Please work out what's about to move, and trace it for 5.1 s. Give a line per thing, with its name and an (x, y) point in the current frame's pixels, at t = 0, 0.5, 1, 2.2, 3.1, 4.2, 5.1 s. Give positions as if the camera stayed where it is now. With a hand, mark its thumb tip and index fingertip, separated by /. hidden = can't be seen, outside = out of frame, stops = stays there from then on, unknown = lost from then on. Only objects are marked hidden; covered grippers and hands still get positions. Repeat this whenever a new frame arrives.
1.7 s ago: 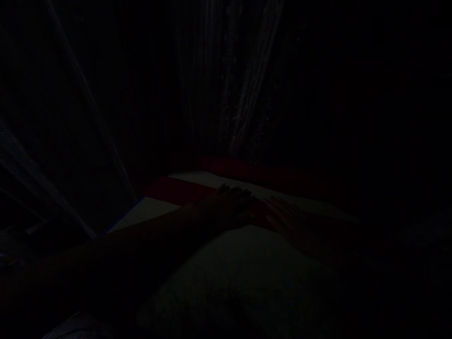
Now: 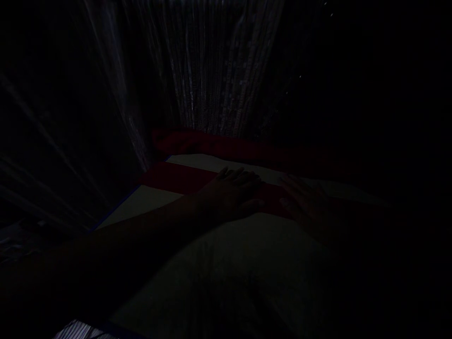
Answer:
left hand: (267, 206)/(264, 180) (268, 210)/(269, 186) (267, 213)/(271, 189) (265, 206)/(263, 184) stops

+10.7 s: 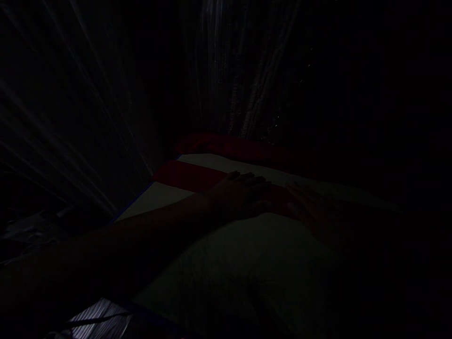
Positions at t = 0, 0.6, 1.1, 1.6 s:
right hand: (294, 206)/(288, 185) (292, 208)/(286, 187) (295, 213)/(285, 193) (291, 206)/(288, 183)

